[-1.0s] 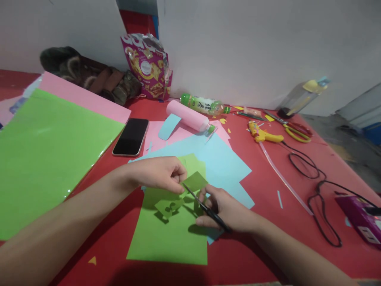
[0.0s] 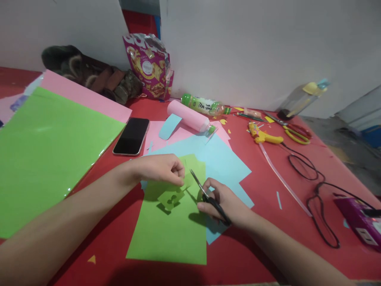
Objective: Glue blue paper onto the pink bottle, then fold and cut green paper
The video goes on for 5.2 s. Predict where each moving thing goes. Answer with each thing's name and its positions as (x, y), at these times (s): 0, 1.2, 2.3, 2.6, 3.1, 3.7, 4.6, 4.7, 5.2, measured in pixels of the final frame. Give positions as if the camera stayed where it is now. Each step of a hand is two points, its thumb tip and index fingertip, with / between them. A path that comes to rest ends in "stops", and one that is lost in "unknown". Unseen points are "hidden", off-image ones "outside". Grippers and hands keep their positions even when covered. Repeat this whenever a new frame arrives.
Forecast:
black-handled scissors: (208, 199) (219, 188) (211, 197) (212, 197) (212, 196) (211, 196) (226, 184) (227, 182) (230, 182)
small green paper piece: (180, 190) (205, 200) (203, 150) (210, 163) (209, 165) (207, 165) (211, 184) stops
left hand: (182, 185)/(177, 183) (203, 189)/(203, 192) (192, 150)/(187, 157) (200, 161)/(195, 169) (200, 164)/(197, 172) (201, 164)/(197, 172) (211, 182)/(207, 188) stops
right hand: (195, 206)/(205, 195) (206, 195)/(214, 178) (199, 198)/(205, 190) (198, 200)/(205, 193) (198, 198)/(206, 193) (197, 198)/(207, 194) (212, 185)/(221, 175) (213, 184)/(223, 174) (214, 183)/(225, 173)

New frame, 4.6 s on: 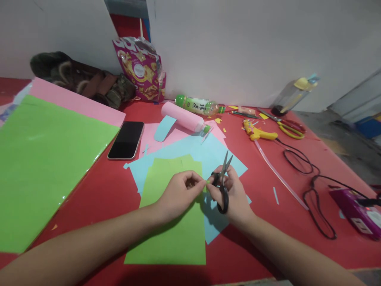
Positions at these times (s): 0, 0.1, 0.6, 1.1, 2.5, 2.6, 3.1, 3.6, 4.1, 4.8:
black-handled scissors: (221, 182) (222, 180) (225, 180) (227, 179) (221, 182) (220, 182) (219, 182) (213, 193) (209, 189) (207, 189)
small green paper piece: (206, 184) (206, 184) (207, 182) (207, 180) (205, 184) (204, 185) (203, 186) (195, 167) stops
left hand: (207, 181)/(202, 187) (207, 182)/(203, 188) (207, 182)/(201, 188) (206, 179)/(200, 186) (203, 180)/(202, 186) (202, 183)/(201, 187) (200, 183)/(199, 188) (196, 164)/(192, 170) (197, 168)/(194, 175) (196, 167)/(194, 176)
right hand: (207, 184)/(217, 174) (208, 183)/(218, 173) (210, 182)/(220, 171) (212, 179)/(222, 170) (207, 184)/(217, 172) (206, 186)/(215, 174) (205, 186)/(214, 174) (201, 205)/(197, 179) (202, 199)/(194, 177) (206, 198)/(194, 180)

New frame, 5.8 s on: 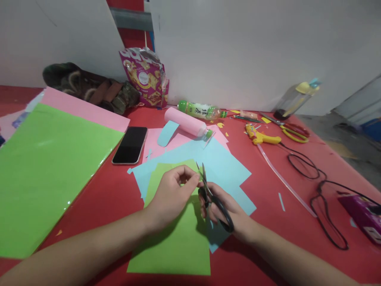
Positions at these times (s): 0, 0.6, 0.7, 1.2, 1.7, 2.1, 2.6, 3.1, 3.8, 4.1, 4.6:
black-handled scissors: (210, 195) (210, 195) (210, 195) (210, 196) (210, 196) (209, 196) (210, 196) (209, 196) (207, 199) (207, 200) (204, 202)
small green paper piece: (201, 172) (201, 173) (201, 173) (201, 174) (201, 176) (201, 176) (202, 176) (198, 177) (195, 178) (193, 179) (189, 182)
left hand: (199, 176)/(196, 185) (199, 176)/(197, 185) (200, 176)/(197, 185) (200, 177)/(197, 186) (201, 178)/(197, 187) (200, 177)/(197, 186) (199, 177)/(197, 186) (198, 177)/(195, 185) (194, 178)/(190, 185) (192, 179)/(189, 186) (187, 180)/(183, 187)
right hand: (211, 204)/(198, 191) (211, 203)/(197, 189) (211, 204)/(197, 189) (211, 205)/(197, 192) (212, 206)/(199, 196) (211, 206)/(198, 194) (212, 206)/(199, 189) (211, 209)/(198, 191) (211, 213)/(196, 195) (208, 213)/(196, 196) (200, 212)/(194, 197)

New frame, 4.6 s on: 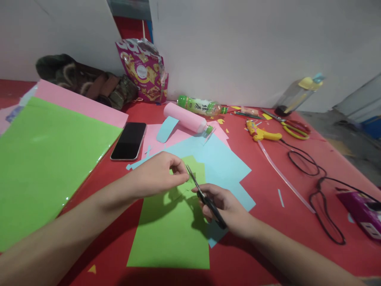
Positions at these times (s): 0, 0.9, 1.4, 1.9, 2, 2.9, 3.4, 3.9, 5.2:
black-handled scissors: (204, 198) (215, 192) (224, 183) (227, 181) (222, 181) (211, 194) stops
small green paper piece: (189, 178) (200, 203) (204, 189) (208, 188) (206, 190) (201, 173) stops
left hand: (187, 176)/(183, 183) (193, 202)/(191, 207) (205, 196)/(204, 199) (208, 188)/(203, 199) (207, 185)/(203, 196) (203, 176)/(199, 191) (202, 176)/(196, 191) (200, 173)/(198, 186) (201, 176)/(199, 191)
right hand: (200, 209)/(194, 193) (199, 204)/(204, 182) (207, 188)/(216, 172) (210, 185)/(219, 170) (208, 188)/(214, 171) (205, 202)/(195, 182) (207, 202)/(196, 185) (206, 202)/(198, 188) (207, 203)/(201, 196)

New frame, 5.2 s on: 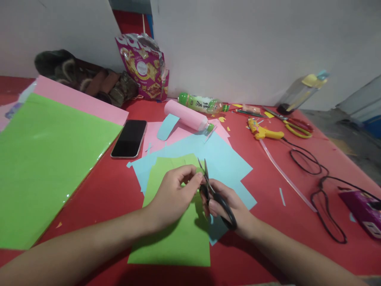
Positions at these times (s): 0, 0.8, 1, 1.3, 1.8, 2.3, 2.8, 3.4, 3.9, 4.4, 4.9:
small green paper piece: (201, 172) (201, 171) (201, 171) (201, 171) (200, 170) (197, 171) (194, 171) (191, 172) (190, 173) (196, 191) (200, 208)
left hand: (203, 174)/(200, 189) (203, 173)/(199, 190) (202, 173)/(199, 189) (201, 173)/(202, 188) (200, 173)/(197, 188) (197, 175)/(196, 187) (194, 178)/(187, 188) (193, 179)/(186, 189) (193, 179)/(184, 190) (193, 194)/(187, 205) (192, 207)/(186, 213)
right hand: (209, 201)/(203, 195) (208, 202)/(203, 193) (209, 201)/(204, 193) (209, 202)/(200, 187) (209, 203)/(199, 188) (206, 205)/(198, 190) (205, 207)/(196, 193) (203, 210)/(196, 194) (198, 211)/(195, 193) (205, 202)/(207, 178) (200, 208)/(203, 186)

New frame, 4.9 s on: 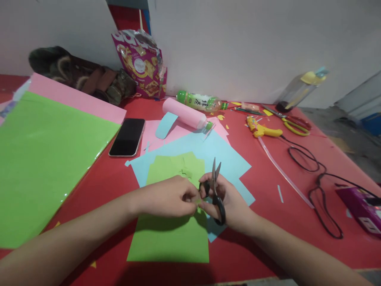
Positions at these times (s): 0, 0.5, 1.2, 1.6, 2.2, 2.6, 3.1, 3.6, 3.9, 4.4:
black-handled scissors: (214, 191) (228, 178) (213, 191) stops
small green paper piece: (198, 206) (208, 184) (200, 167) (200, 169) stops
left hand: (190, 204)/(184, 210) (205, 188)/(205, 195) (198, 171)/(191, 183) (199, 175)/(196, 185) (203, 175)/(200, 189) (202, 175)/(200, 188) (201, 175)/(198, 188) (203, 176)/(201, 190) (201, 176)/(199, 189) (200, 176)/(198, 188)
right hand: (198, 205)/(201, 183) (211, 183)/(220, 168) (205, 198)/(198, 180) (204, 203)/(197, 187) stops

